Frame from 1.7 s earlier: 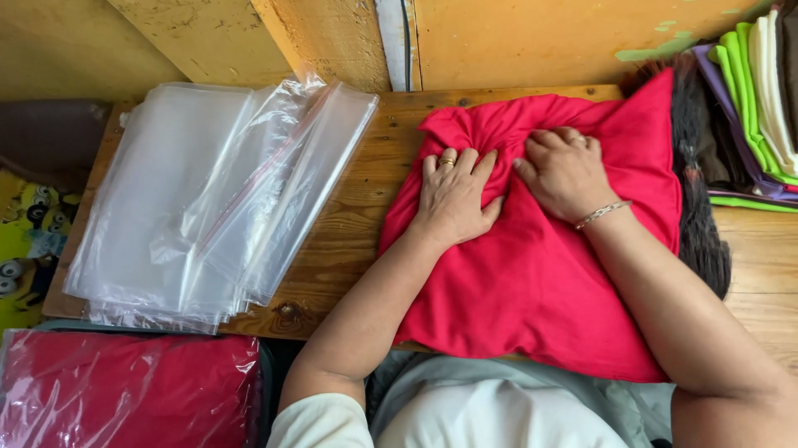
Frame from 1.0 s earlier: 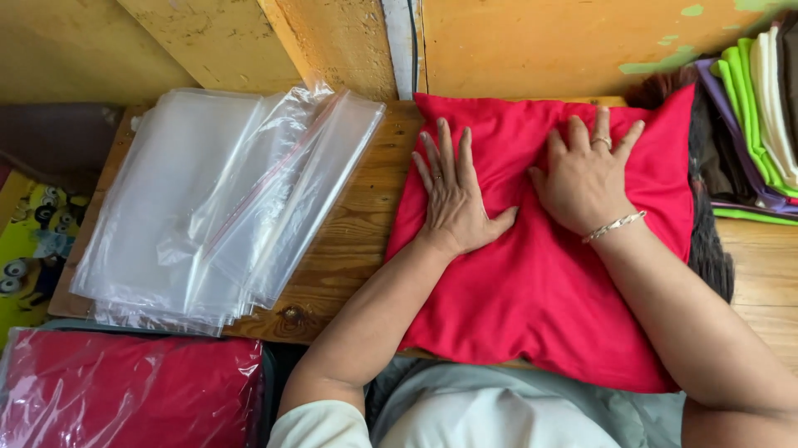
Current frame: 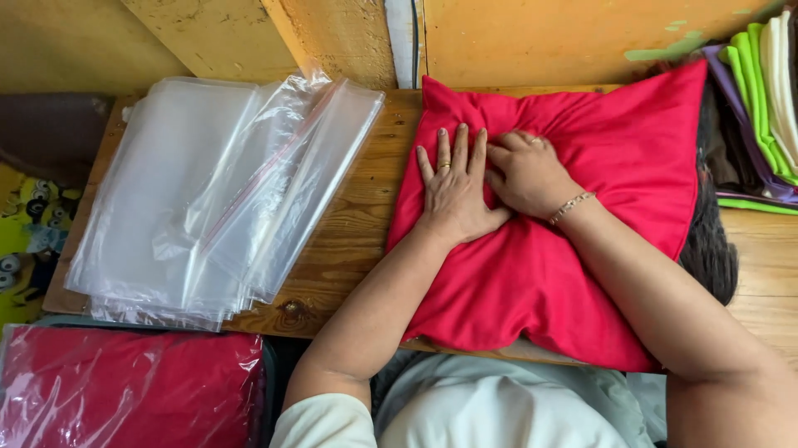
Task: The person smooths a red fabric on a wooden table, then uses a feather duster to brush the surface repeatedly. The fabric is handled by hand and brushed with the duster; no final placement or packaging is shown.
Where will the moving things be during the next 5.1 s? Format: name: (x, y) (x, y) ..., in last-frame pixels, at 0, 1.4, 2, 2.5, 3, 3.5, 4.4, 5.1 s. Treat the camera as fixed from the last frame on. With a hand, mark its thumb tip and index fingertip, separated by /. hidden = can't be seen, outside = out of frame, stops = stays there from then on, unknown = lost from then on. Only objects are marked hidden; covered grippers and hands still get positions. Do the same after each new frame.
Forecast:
red fabric cushion: (549, 227) (508, 257) (512, 244) (512, 247) (516, 238) (518, 235) (527, 223) (530, 231)
left hand: (507, 215)/(482, 130) (506, 186)/(474, 179) (523, 196)/(510, 147) (515, 204)/(509, 179) (520, 209)/(516, 171) (506, 174)/(492, 127) (518, 188)/(503, 138) (527, 198)/(515, 145)
right hand: (487, 174)/(484, 150) (550, 202)/(566, 198) (541, 186)/(544, 161) (546, 191)/(546, 173) (556, 168)/(584, 117) (564, 170)/(565, 131) (525, 188)/(537, 159) (538, 212)/(551, 182)

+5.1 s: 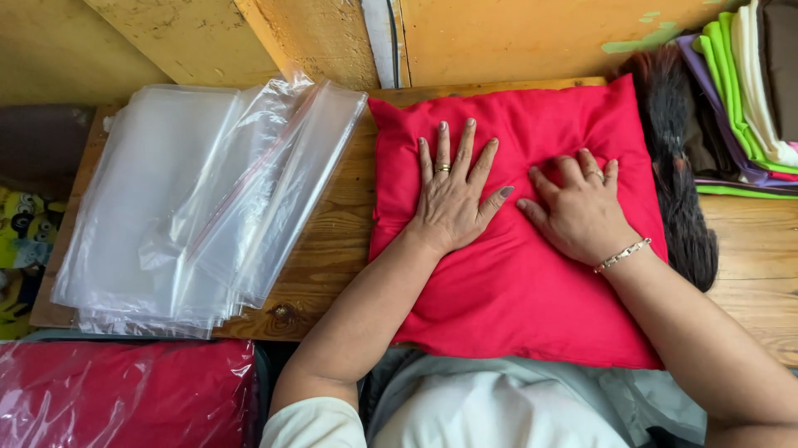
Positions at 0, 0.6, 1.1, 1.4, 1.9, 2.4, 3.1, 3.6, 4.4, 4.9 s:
red fabric cushion: (514, 224) (519, 225) (507, 207) (519, 208) (544, 256) (525, 255) (508, 227) (494, 228) (505, 219) (512, 220)
left hand: (509, 191)/(495, 139) (502, 187)/(495, 142) (509, 194)/(501, 161) (489, 196)/(478, 145) (475, 231)/(461, 239) (495, 198)/(475, 146) (496, 184)/(480, 143) (491, 204)/(479, 166) (484, 179)/(457, 138) (489, 180)/(457, 135)
right hand: (521, 204)/(533, 175) (502, 288)/(498, 252) (520, 239)/(524, 201) (512, 320)/(504, 264) (660, 227)/(616, 204) (574, 254)/(620, 179) (520, 230)/(523, 181) (488, 199)/(505, 146) (487, 267)/(499, 212) (557, 349)/(571, 287)

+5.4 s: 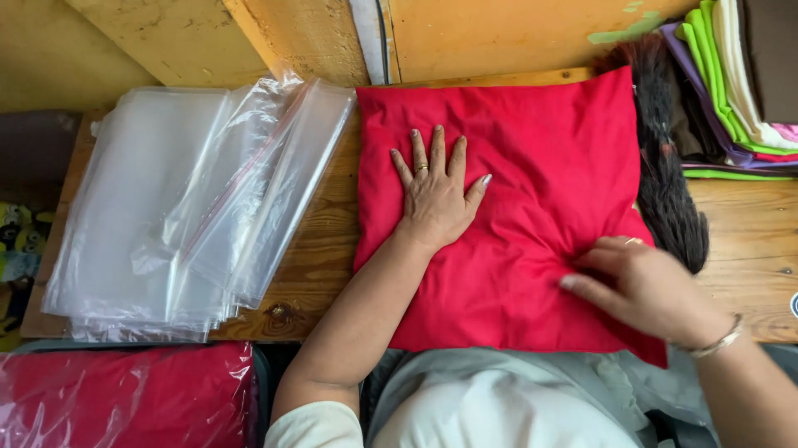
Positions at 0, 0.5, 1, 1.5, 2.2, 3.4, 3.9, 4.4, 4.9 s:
red fabric cushion: (505, 214) (510, 212) (512, 210) (503, 209) (516, 208) (483, 221) (461, 221) (487, 225) (476, 227)
dark feather duster: (662, 156) (686, 132) (624, 147) (553, 188) (626, 149) (567, 202) (574, 234) (599, 159) (539, 180)
left hand: (488, 178)/(462, 137) (474, 168)/(443, 115) (491, 178)/(459, 126) (481, 177)/(441, 119) (478, 176)/(449, 121) (449, 232)/(467, 158) (512, 229)/(462, 172) (525, 265)/(503, 190) (520, 264)/(478, 175)
right hand: (564, 286)/(575, 277) (702, 196)/(708, 192) (665, 197)/(654, 164) (611, 232)/(592, 196) (667, 199)/(657, 169) (568, 266)/(580, 224) (610, 299)/(610, 254) (650, 199)/(632, 166) (593, 212)/(574, 182)

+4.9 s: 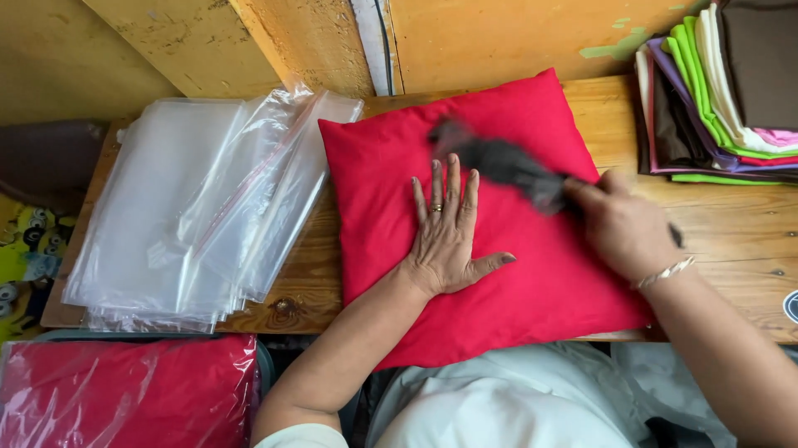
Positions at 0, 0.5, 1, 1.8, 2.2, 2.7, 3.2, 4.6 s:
red fabric cushion: (471, 221) (471, 217) (500, 241) (487, 237) (487, 238) (485, 239) (489, 235) (506, 226)
dark feather duster: (534, 180) (548, 175) (572, 225) (547, 166) (526, 151) (507, 128) (584, 138) (522, 229)
left hand: (513, 257)/(474, 172) (516, 253)/(472, 170) (524, 262)/(498, 182) (529, 285)/(514, 205) (528, 285)/(513, 202) (514, 247)/(485, 193) (515, 247)/(491, 192) (504, 252)/(487, 203)
right hand: (587, 212)/(568, 185) (606, 223)/(586, 186) (618, 297)/(636, 298) (595, 201)/(581, 174) (568, 166)/(560, 149) (545, 145)/(536, 132) (628, 168)/(617, 150) (588, 257)/(560, 221)

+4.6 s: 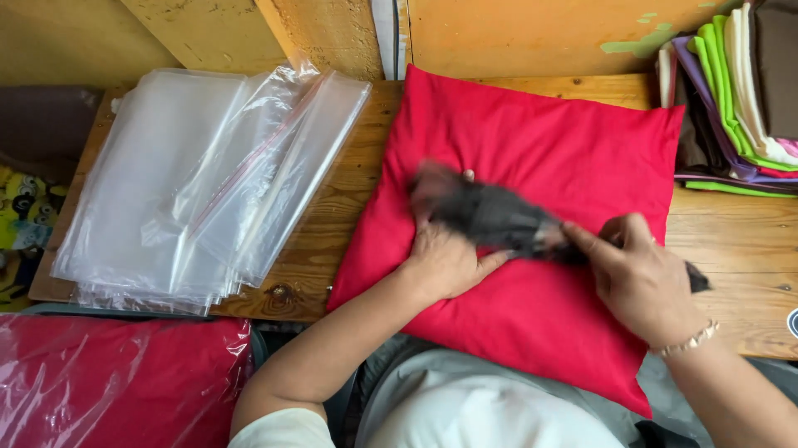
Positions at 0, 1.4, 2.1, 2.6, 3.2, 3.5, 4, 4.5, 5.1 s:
red fabric cushion: (514, 227) (509, 229) (513, 226) (506, 224) (486, 229) (483, 231) (482, 226) stops
dark feather duster: (530, 230) (484, 172) (552, 214) (585, 148) (550, 283) (510, 263) (475, 219) (540, 182) (563, 201)
left hand: (511, 253)/(495, 201) (511, 248)/(460, 176) (511, 255)/(474, 187) (528, 268)/(482, 210) (416, 204)/(428, 158) (486, 242)/(457, 209) (497, 235)/(474, 211) (496, 236)/(457, 184) (500, 235)/(464, 179)
right hand: (596, 262)/(570, 224) (536, 205)/(519, 179) (601, 248)/(591, 218) (609, 195)/(618, 157) (616, 320)/(626, 340) (572, 294)/(550, 257) (532, 237)/(509, 218) (586, 229)/(575, 190) (580, 266)/(601, 220)

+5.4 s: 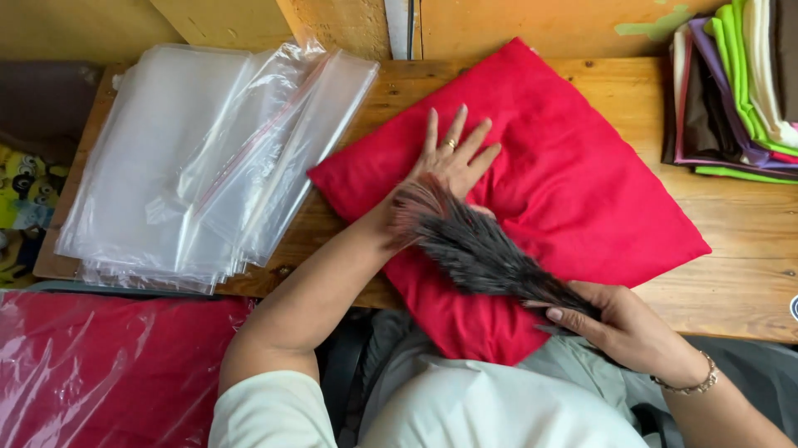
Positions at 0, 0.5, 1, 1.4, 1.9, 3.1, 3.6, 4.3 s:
red fabric cushion: (509, 202) (512, 194) (536, 213) (527, 203) (520, 200) (529, 207) stops
dark feather duster: (505, 268) (531, 195) (623, 136) (562, 196) (568, 226) (625, 123) (499, 137) (634, 139)
left hand: (493, 218)/(497, 144) (539, 231)/(529, 160) (531, 251)/(524, 155) (526, 225)/(488, 132) (524, 227)/(487, 134) (519, 249)/(532, 166) (528, 250)/(547, 194) (520, 212)/(493, 142)
right hand: (550, 316)/(525, 303) (599, 251)/(580, 206) (675, 177)/(661, 150) (629, 241)/(597, 197) (621, 256)/(597, 222) (676, 157)/(670, 133) (551, 141)/(528, 125) (671, 189)/(669, 163)

